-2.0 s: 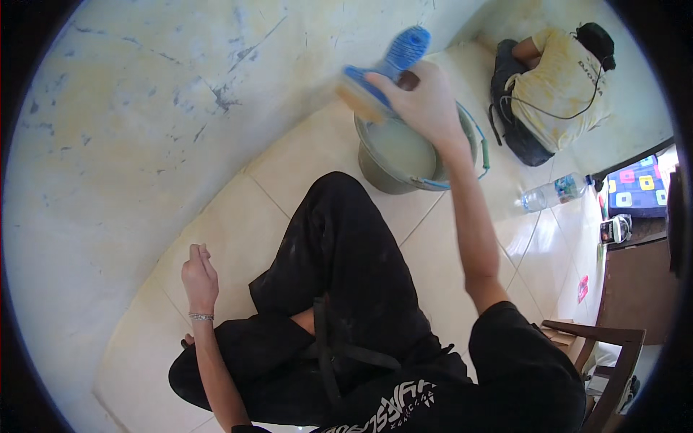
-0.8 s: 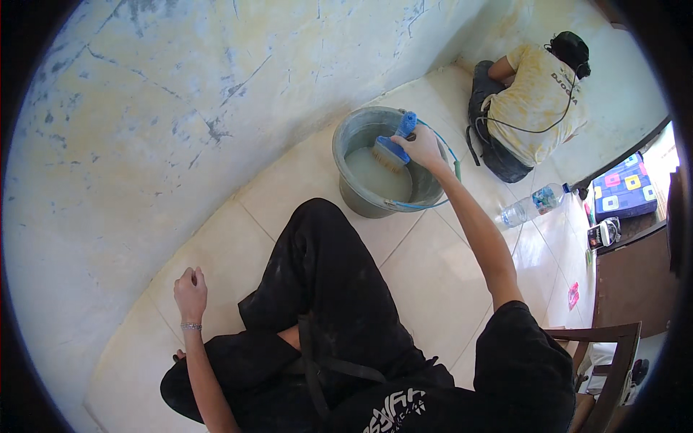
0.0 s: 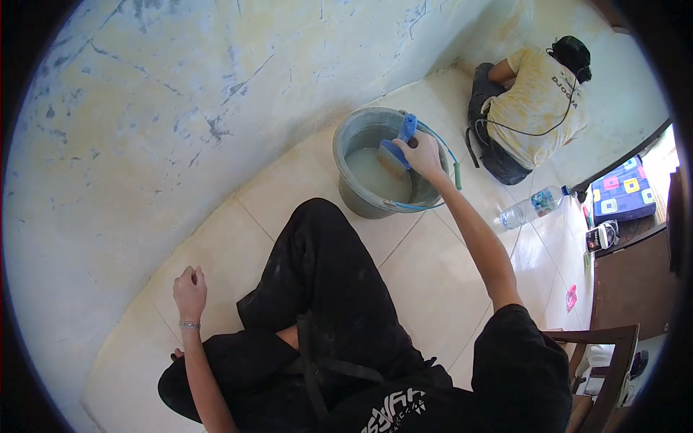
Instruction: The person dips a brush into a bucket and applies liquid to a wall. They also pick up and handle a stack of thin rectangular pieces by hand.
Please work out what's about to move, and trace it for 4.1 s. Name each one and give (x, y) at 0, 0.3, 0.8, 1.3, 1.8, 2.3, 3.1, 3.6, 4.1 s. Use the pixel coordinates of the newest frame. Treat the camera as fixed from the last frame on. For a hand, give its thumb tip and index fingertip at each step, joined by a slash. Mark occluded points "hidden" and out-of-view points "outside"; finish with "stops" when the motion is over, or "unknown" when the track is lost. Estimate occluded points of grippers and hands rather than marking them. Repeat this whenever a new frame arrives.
wide paintbrush with blue handle: (400, 148) (402, 137) (394, 123) (387, 129) (423, 130) (404, 135) (414, 129) (421, 136) (405, 143)
right hand: (398, 140)/(407, 140) (402, 133)/(408, 135) (401, 129)/(397, 120) (400, 145)/(390, 131) (426, 126)/(430, 123) (403, 148)/(404, 133) (417, 113)/(417, 114) (420, 143)/(419, 137) (410, 155)/(403, 143)

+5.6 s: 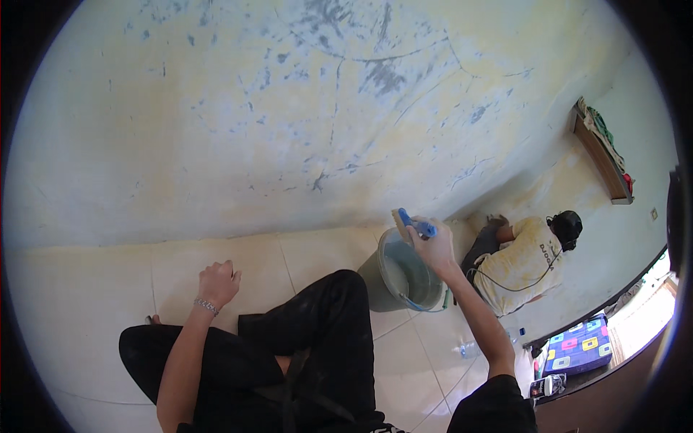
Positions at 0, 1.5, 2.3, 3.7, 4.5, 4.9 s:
wide paintbrush with blue handle: (413, 224) (331, 147) (255, 234) (355, 208) (228, 244) (327, 215)
left hand: (236, 274)/(225, 274) (240, 281)/(229, 275) (234, 282)/(225, 278) (237, 284)/(227, 279) (234, 290)/(223, 285) (233, 292)/(222, 287)
right hand: (410, 227)/(413, 218) (334, 168)/(338, 152) (255, 240)/(248, 251) (349, 218)/(357, 212) (240, 256)/(240, 241) (328, 230)/(329, 223)

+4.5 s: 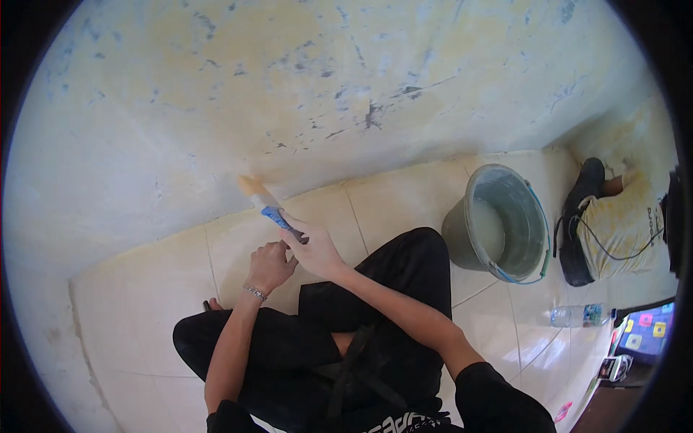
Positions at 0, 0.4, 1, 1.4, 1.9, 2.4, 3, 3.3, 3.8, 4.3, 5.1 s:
wide paintbrush with blue handle: (273, 214) (394, 156) (457, 138) (424, 127) (305, 164) (488, 106) (462, 117) (380, 152) (503, 77) (456, 82) hidden
right hand: (287, 226)/(289, 207) (396, 177)/(399, 166) (450, 150)/(456, 144) (410, 149)/(421, 138) (325, 191)/(323, 167) (489, 126)/(486, 118) (455, 130)/(459, 127) (372, 179)/(380, 161) (509, 98)/(506, 89) (452, 107)/(458, 95) outside

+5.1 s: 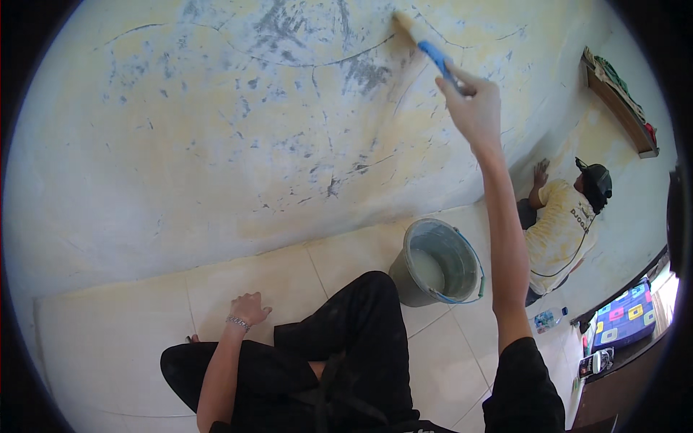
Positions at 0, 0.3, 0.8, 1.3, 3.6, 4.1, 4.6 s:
wide paintbrush with blue handle: (431, 52) (373, 147) (341, 189) (369, 56) (205, 151) (245, 258) (247, 266)
left hand: (270, 310)/(256, 301) (270, 310)/(255, 300) (274, 305)/(261, 296) (276, 304)/(263, 295) (273, 316)/(267, 305) (254, 277)/(251, 281) (256, 273)/(256, 283)
right hand: (435, 86)/(441, 72) (372, 171)/(376, 150) (347, 209)/(349, 191) (362, 88)/(371, 67) (217, 194)/(211, 160) (254, 281)/(247, 260) (262, 313)/(260, 297)

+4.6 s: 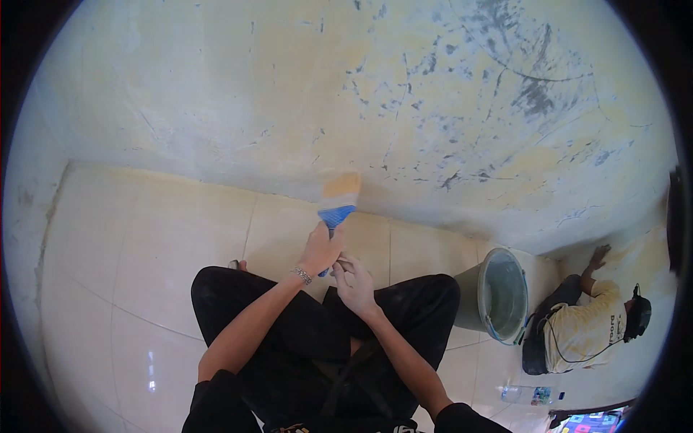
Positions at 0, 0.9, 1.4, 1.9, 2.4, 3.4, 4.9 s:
wide paintbrush with blue handle: (336, 215) (228, 182) (338, 195) (273, 175) (193, 169) (162, 156) (287, 105)
left hand: (343, 226)/(335, 235) (242, 182)/(254, 196) (340, 215)/(328, 224) (278, 183)/(277, 181) (217, 166)/(213, 165) (183, 155)/(171, 150) (299, 129)/(275, 102)
right hand: (333, 267)/(339, 251) (378, 245)/(366, 256) (367, 246)/(356, 257) (361, 246)/(350, 258) (355, 246)/(345, 258) (344, 248)/(338, 259) (333, 253)/(333, 261)

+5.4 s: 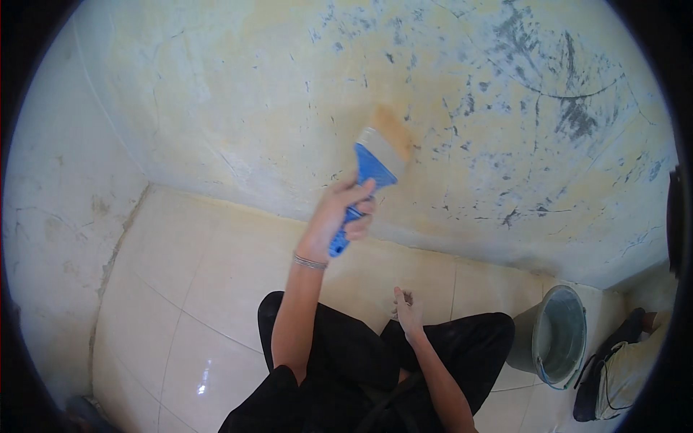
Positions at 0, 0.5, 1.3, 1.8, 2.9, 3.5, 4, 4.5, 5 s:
wide paintbrush with blue handle: (371, 171) (255, 156) (276, 168) (361, 196) (387, 221) (389, 221) (397, 226) (418, 261) (429, 268)
left hand: (371, 184)/(377, 178) (246, 164)/(255, 169) (293, 180)/(269, 165) (361, 211)/(358, 181) (377, 241)/(394, 209) (379, 242)/(396, 208) (399, 245)/(405, 210) (411, 284)/(427, 252) (407, 294)/(420, 272)
right hand: (397, 289)/(396, 295) (395, 289)/(395, 295) (391, 291)/(394, 296) (393, 291)/(396, 296) (392, 289)/(392, 294) (393, 289)/(394, 295) (394, 285)/(393, 292) (387, 288)/(404, 277) (441, 274)/(437, 261)

